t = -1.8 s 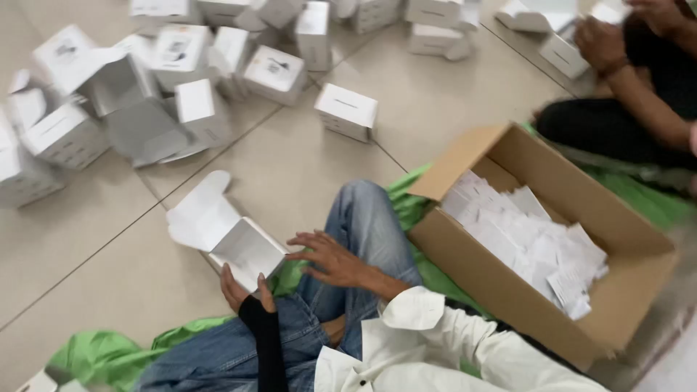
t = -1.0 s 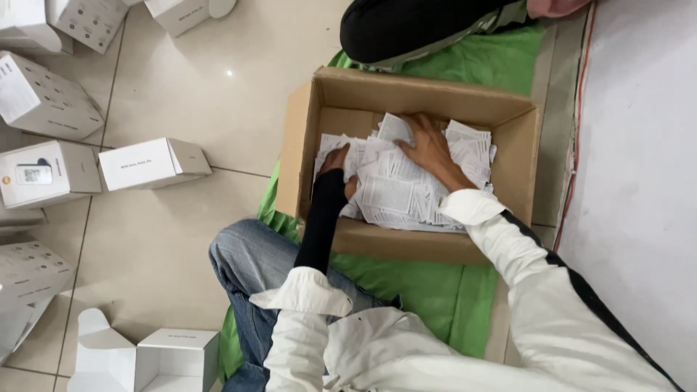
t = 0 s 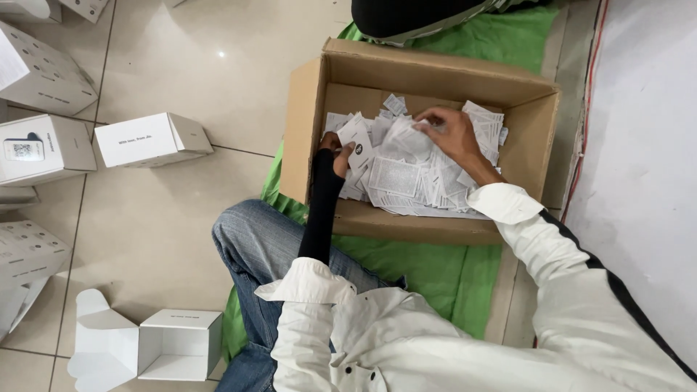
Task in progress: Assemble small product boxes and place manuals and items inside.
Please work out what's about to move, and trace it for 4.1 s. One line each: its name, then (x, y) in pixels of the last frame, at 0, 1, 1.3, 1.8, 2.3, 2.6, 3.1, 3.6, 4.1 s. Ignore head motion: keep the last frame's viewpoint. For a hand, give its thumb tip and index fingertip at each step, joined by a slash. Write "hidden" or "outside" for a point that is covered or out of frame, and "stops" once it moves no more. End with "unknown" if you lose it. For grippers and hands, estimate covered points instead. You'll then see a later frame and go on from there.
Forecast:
bunch of paper manuals: (355, 142) (358, 137) (355, 136) (375, 129) (364, 153) (362, 156) (361, 148) (213, 255) outside
left hand: (356, 143)/(351, 130) (351, 146)/(347, 122) (352, 148)/(347, 130) (350, 132)/(350, 128) (360, 150)/(353, 136) (352, 143)/(347, 135) (357, 135)/(354, 129) (226, 258)/(201, 242) outside
right hand: (415, 129)/(417, 120) (422, 117)/(412, 109) (415, 129)/(401, 113) (414, 108)/(410, 103) (402, 101)/(398, 87) (368, 111)/(366, 98) (364, 145)/(366, 130) (216, 273)/(205, 246) outside

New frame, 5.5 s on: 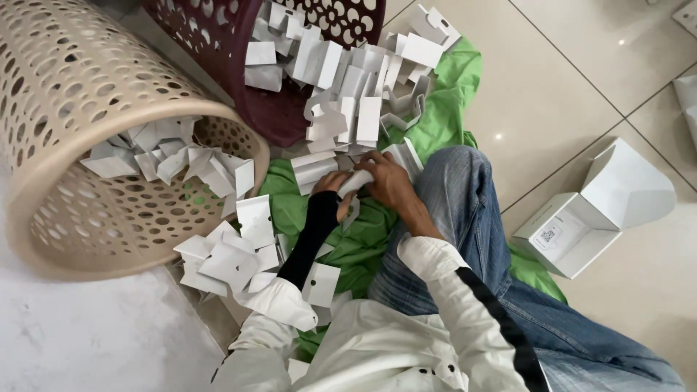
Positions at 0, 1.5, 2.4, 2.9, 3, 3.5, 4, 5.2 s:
white product box: (566, 234) (566, 234) (560, 213) (593, 240) stops
slotted white cardboard insert: (355, 183) (575, 295) (582, 223) (592, 249) (592, 249) (592, 249) hidden hidden
white cardboard insert with round hole: (255, 220) (255, 220) (255, 220) (255, 220) (255, 220) (255, 220) (308, 219) (661, 244)
left hand: (351, 198)/(347, 168) (567, 273)/(589, 262) (571, 187)/(579, 183) (530, 196)/(562, 179) (465, 181)/(484, 165) (229, 196)/(219, 172) (308, 221)/(295, 186) (604, 229)/(640, 185)
right hand: (370, 190)/(356, 161) (589, 302)/(613, 282) (606, 222)/(605, 211) (581, 192)/(592, 177) (531, 169)/(542, 151) (301, 200)/(288, 170) (324, 223)/(302, 199) (675, 292)/outside

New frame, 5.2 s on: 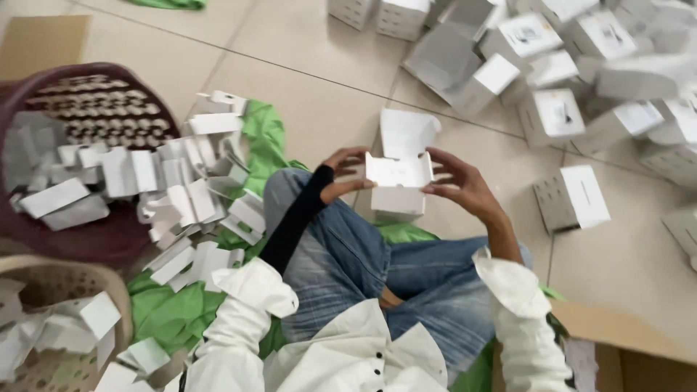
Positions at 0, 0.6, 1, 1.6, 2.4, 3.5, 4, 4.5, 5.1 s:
white product box: (399, 196) (399, 196) (399, 196) (403, 184) (400, 202) (408, 190) (405, 191) (415, 189) (417, 189)
white cardboard insert with round hole: (399, 171) (408, 177) (409, 172) (404, 176) (399, 198) (403, 205) hidden hidden hidden
left hand: (369, 185)/(366, 148) (387, 187)/(389, 154) (388, 183)/(389, 150) (383, 184)/(389, 151) (398, 184)/(383, 145) (395, 150)/(396, 148) (399, 185)/(386, 163) (396, 215)/(389, 188) (392, 214)/(389, 178)
right hand: (426, 192)/(427, 150) (429, 190)/(431, 155) (430, 184)/(433, 150) (419, 189)/(433, 151) (413, 193)/(428, 174) (445, 158)/(428, 160) (424, 186)/(433, 165) (429, 216)/(435, 205) (425, 220)/(442, 192)

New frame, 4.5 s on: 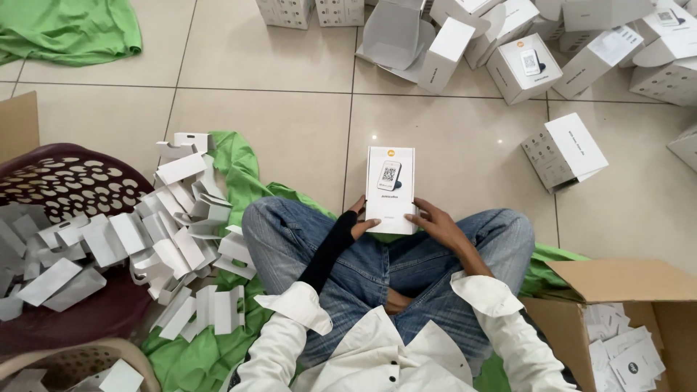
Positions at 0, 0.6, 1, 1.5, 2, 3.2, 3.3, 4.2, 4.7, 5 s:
white product box: (390, 191) (395, 189) (390, 179) (327, 184) outside stops
white product box: (564, 152) (564, 152) (564, 152) (564, 152) (564, 152) (614, 179) (583, 171) (424, 217) (397, 171) (393, 156)
left hand: (378, 221)/(366, 194) (374, 221)/(362, 185) (369, 211)/(369, 168) (351, 211)/(337, 179) (319, 184)/(293, 143) (492, 241)/(493, 218) (462, 239)/(463, 209) (409, 249)/(401, 195) (383, 203)/(368, 170) (374, 206)/(364, 180)
right hand: (410, 215)/(415, 200) (408, 219)/(419, 185) (409, 205)/(399, 179) (372, 202)/(353, 183) (316, 194)/(301, 159) (563, 201)/(617, 174) (536, 195)/(583, 163) (415, 238)/(402, 211) (401, 169)/(392, 161) (434, 120)/(420, 104)

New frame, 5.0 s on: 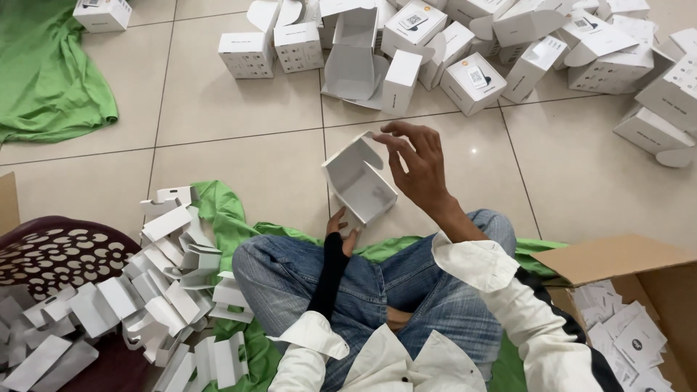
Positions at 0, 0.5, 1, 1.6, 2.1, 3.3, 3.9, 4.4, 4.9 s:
white product box: (360, 183) (369, 201) (401, 208) (382, 206) (390, 202) (375, 202) stops
bunch of paper manuals: hidden hidden hidden hidden outside (649, 339) (696, 343) (632, 271) (522, 226)
left hand: (355, 231)/(342, 207) (364, 232)/(359, 208) (370, 236)/(368, 218) (368, 237)/(373, 229) (433, 231)/(437, 220) (629, 345)/(632, 329) (662, 341)/(641, 332) (577, 260)/(582, 255) (507, 238)/(507, 228)
right hand: (392, 146)/(377, 134) (382, 237)/(373, 206) (396, 209)/(395, 188) (407, 240)/(398, 219) (525, 286)/(524, 265) (693, 387)/outside outside (638, 296)/(640, 300) (645, 285)/(654, 285)

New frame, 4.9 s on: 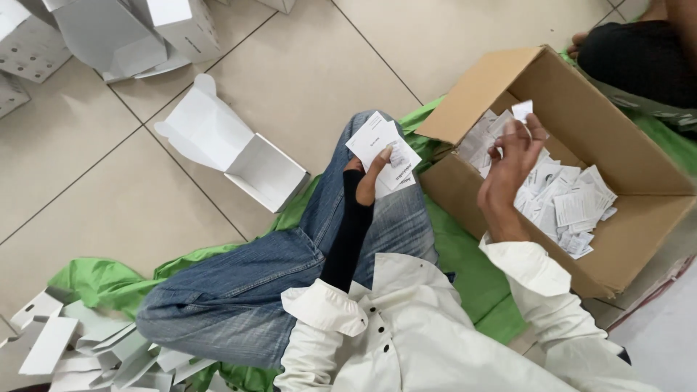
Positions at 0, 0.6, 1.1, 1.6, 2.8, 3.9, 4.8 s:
white product box: (267, 172) (267, 172) (248, 204) outside outside (232, 207) (271, 187)
bunch of paper manuals: (383, 154) (234, 212) (212, 221) outside outside hidden hidden
slotted white cardboard insert: hidden hidden hidden hidden (112, 350) (242, 206) (264, 200)
left hand: (389, 154)/(386, 142) (243, 197)/(235, 191) (251, 218)/(224, 206) (185, 267)/(132, 269) (110, 362)/(88, 352) (219, 205)/(207, 199) outside
right hand: (519, 131)/(527, 122) (258, 203)/(249, 177) (252, 208)/(243, 197) (169, 257)/(137, 245) (170, 327)/(134, 349) (238, 179)/(225, 178) outside

